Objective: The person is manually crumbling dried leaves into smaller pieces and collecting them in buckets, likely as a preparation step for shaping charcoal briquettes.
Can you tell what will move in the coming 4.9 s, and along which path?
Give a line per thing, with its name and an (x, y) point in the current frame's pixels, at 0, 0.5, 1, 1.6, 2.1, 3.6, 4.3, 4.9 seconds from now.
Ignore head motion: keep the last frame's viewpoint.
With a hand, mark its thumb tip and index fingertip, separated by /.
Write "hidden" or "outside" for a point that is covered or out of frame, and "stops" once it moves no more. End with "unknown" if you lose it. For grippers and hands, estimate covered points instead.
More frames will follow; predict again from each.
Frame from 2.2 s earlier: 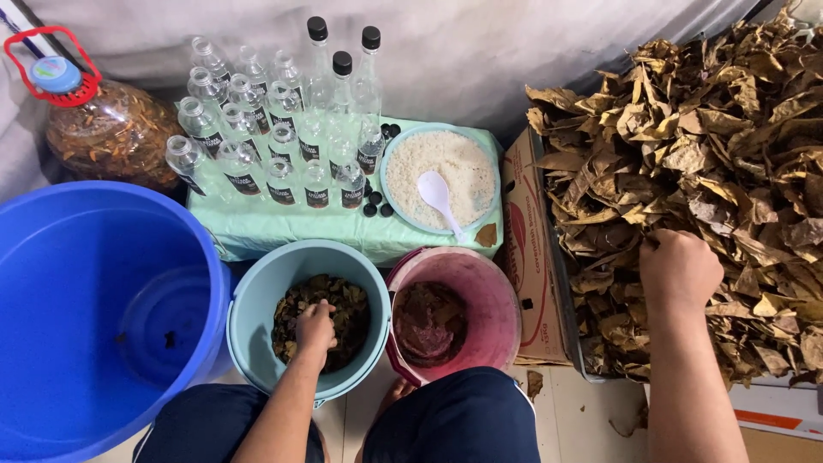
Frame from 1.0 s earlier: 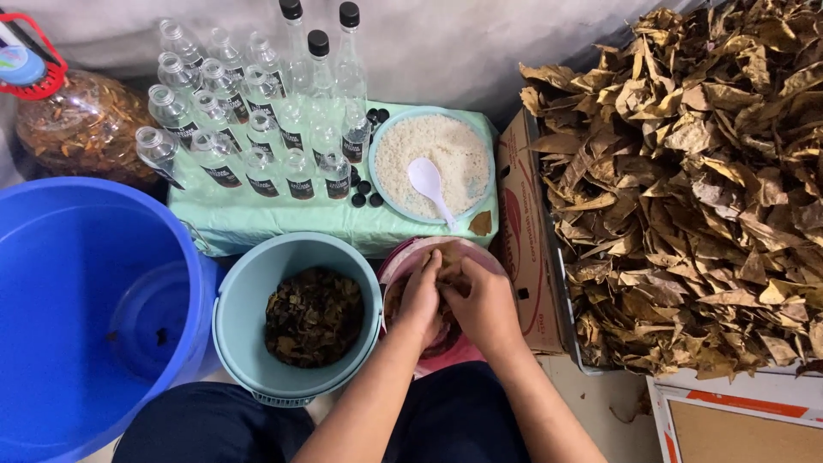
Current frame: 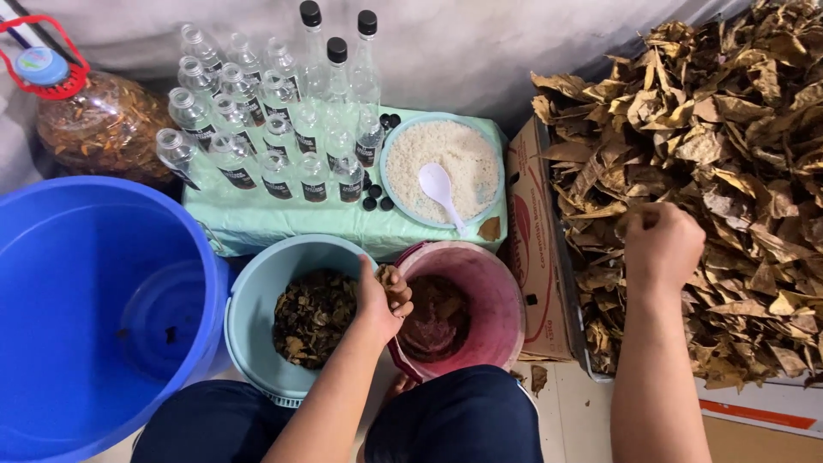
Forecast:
handful of dried leaves: (393, 288) (379, 278) (324, 289) (340, 271) (320, 280) (336, 280) hidden hidden
left hand: (355, 253)/(387, 281) (375, 253)/(382, 261) (310, 252)/(332, 258) (332, 268)/(337, 269) (295, 258)/(291, 260) (327, 268)/(348, 286) (318, 298)/(314, 301) (339, 291)/(338, 293)
right hand: (636, 217)/(628, 215) (405, 256)/(400, 242) (317, 300)/(307, 295) (328, 272)/(324, 260) (310, 278)/(299, 266) (326, 278)/(330, 264) (343, 259)/(347, 250) (470, 218)/(475, 221)

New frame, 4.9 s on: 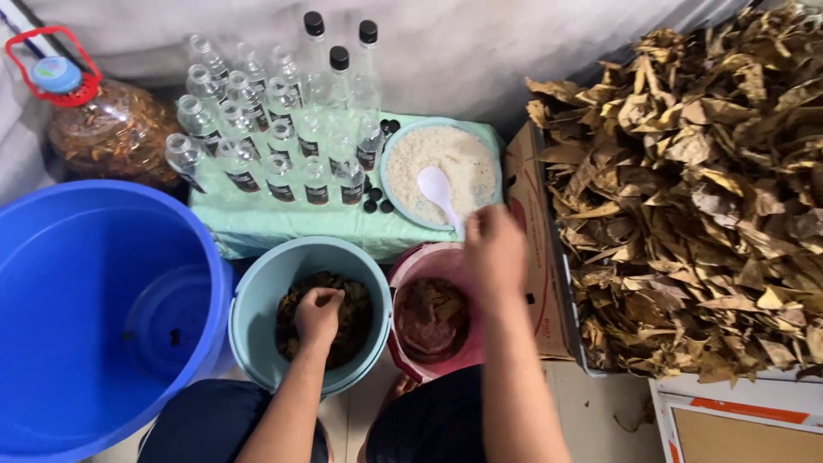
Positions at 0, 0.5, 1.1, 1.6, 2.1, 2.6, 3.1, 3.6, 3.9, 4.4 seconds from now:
handful of dried leaves: hidden hidden hidden (597, 167) (579, 176) (378, 271) (356, 293) (365, 284) (363, 285) (353, 296)
left hand: (338, 294)/(337, 296) (338, 289)/(347, 291) (386, 293)/(393, 294) (382, 289)/(391, 291) (386, 283)/(396, 284) (365, 265)/(379, 266) (342, 265)/(349, 288) (356, 283)/(367, 276) (341, 246)/(368, 264) (340, 268)/(351, 278)
right hand: (468, 221)/(473, 224) (598, 227)/(600, 215) (610, 222)/(616, 222) (580, 189)/(602, 177) (575, 175)/(581, 160) (375, 297)/(378, 282) (565, 186)/(567, 177) (521, 164)/(532, 162) (382, 277)/(382, 259) (439, 214)/(442, 206)

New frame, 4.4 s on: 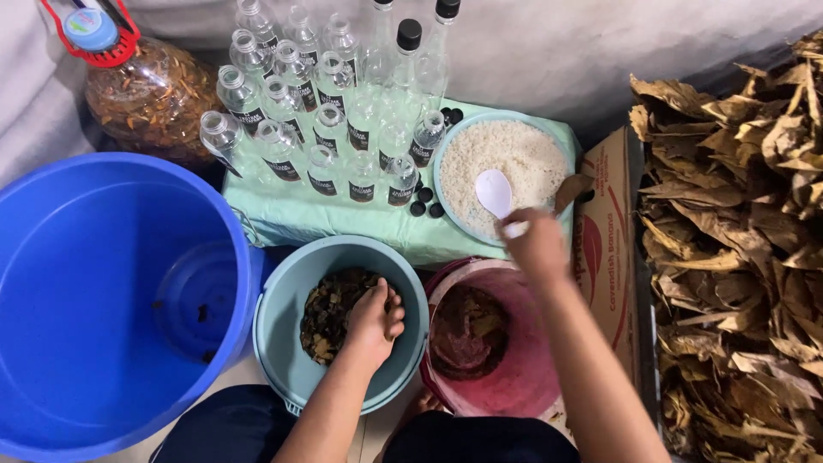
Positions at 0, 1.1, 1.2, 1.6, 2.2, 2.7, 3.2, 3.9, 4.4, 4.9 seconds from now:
small flat brown leaf piece: (553, 252) (553, 252) (553, 252) (551, 250) (554, 254) (562, 259) (389, 316) hidden hidden hidden
handful of dried leaves: (390, 315) (412, 327) (409, 327) (392, 317) (394, 321) (396, 321) (383, 339) (362, 323) hidden hidden
left hand: (379, 280)/(389, 294) (414, 275)/(420, 269) (415, 286)/(423, 281) (378, 277)/(376, 307) (392, 285)/(398, 297) (391, 293)/(401, 286) (370, 277)/(395, 312) (342, 281)/(348, 299) (345, 280)/(346, 274) (356, 275)/(341, 258)
right hand: (501, 231)/(505, 222) (401, 346)/(406, 337) (404, 349)/(404, 339) (548, 264)/(559, 251) (551, 268)/(551, 263) (553, 268)/(562, 270) (392, 333)/(388, 314) (376, 317)/(370, 291) (414, 293)/(392, 275) (394, 293)/(376, 297)

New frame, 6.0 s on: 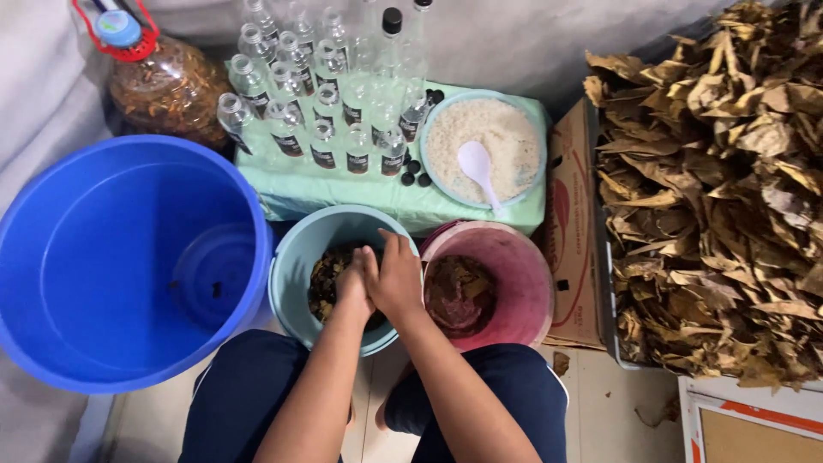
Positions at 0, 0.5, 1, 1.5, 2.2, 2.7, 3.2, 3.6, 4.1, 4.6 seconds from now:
handful of dried leaves: hidden hidden (775, 283) (776, 267) (435, 243) (393, 267) (393, 273) (428, 274) (406, 263) (386, 273)
left hand: (355, 246)/(364, 268) (361, 268)/(347, 274) (366, 275)/(364, 276) (369, 271)/(369, 271) (422, 235)/(438, 222) (380, 235)/(385, 253) (376, 239)/(381, 269) (417, 241)/(446, 250) (392, 245)/(405, 247) (369, 240)/(373, 270)
right hand: (365, 250)/(379, 231) (500, 213)/(499, 206) (740, 291)/(781, 272) (776, 258)/(788, 253) (411, 274)/(411, 266) (665, 279)/(671, 260) (752, 274)/(758, 258) (482, 253)/(486, 248) (495, 270)/(497, 261) (711, 308)/(723, 278)

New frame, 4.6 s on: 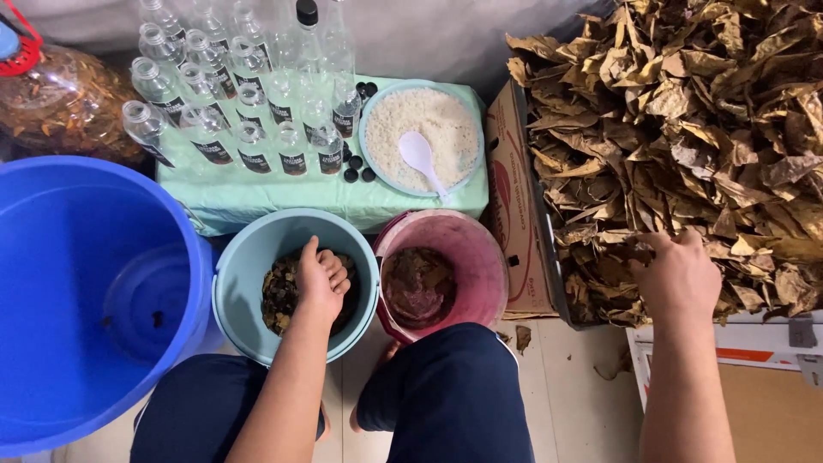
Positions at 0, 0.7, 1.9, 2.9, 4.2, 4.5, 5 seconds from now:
handful of dried leaves: (332, 271) (345, 265) (323, 269) (329, 270) (339, 267) (354, 266) (342, 261)
left hand: (311, 239)/(318, 270) (335, 243)/(347, 237) (291, 236)/(309, 265) (310, 242)/(315, 267) (330, 243)/(339, 255) (337, 221)/(374, 242) (340, 233)/(344, 251)
right hand: (638, 266)/(645, 238) (646, 222)/(656, 212) (523, 215)/(529, 202) (618, 233)/(660, 210) (542, 219)/(550, 208) (385, 247)/(384, 239) (342, 263)/(345, 253)

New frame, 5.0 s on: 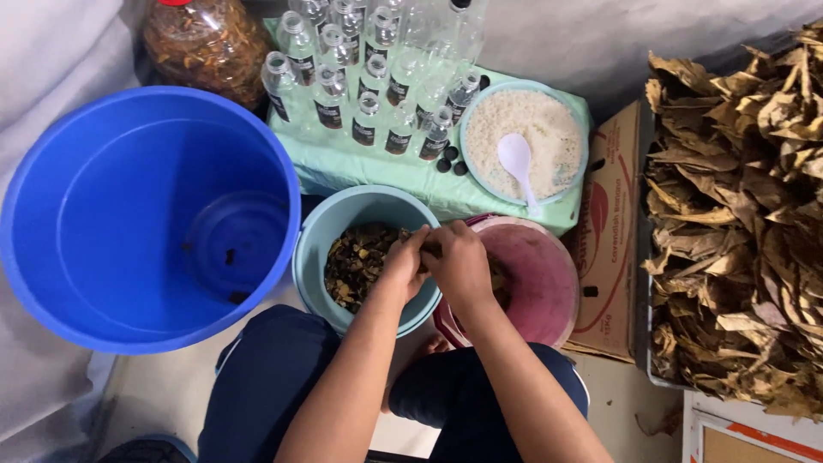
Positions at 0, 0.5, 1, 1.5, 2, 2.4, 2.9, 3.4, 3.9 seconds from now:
handful of dried leaves: (426, 251) (408, 260) (423, 268) (415, 268) (412, 265) (417, 264) (436, 262) (413, 242) (384, 245)
broad tan dried leaf: hidden hidden hidden (721, 245) (753, 250) (742, 249) (636, 219) (430, 214) (403, 247)
left hand: (427, 222)/(427, 241) (385, 217)/(404, 253) (427, 244)/(430, 246) (421, 229)/(418, 252) (410, 229)/(408, 255) (415, 231)/(415, 252) (442, 233)/(448, 248) (416, 206)/(426, 216) (394, 228)/(390, 235)
right hand: (427, 253)/(431, 244) (571, 252)/(586, 249) (668, 253)/(675, 244) (719, 259)/(720, 258) (763, 262)/(759, 263) (778, 258)/(782, 268) (643, 229)/(646, 232) (410, 241)/(419, 240) (389, 260)/(388, 224)

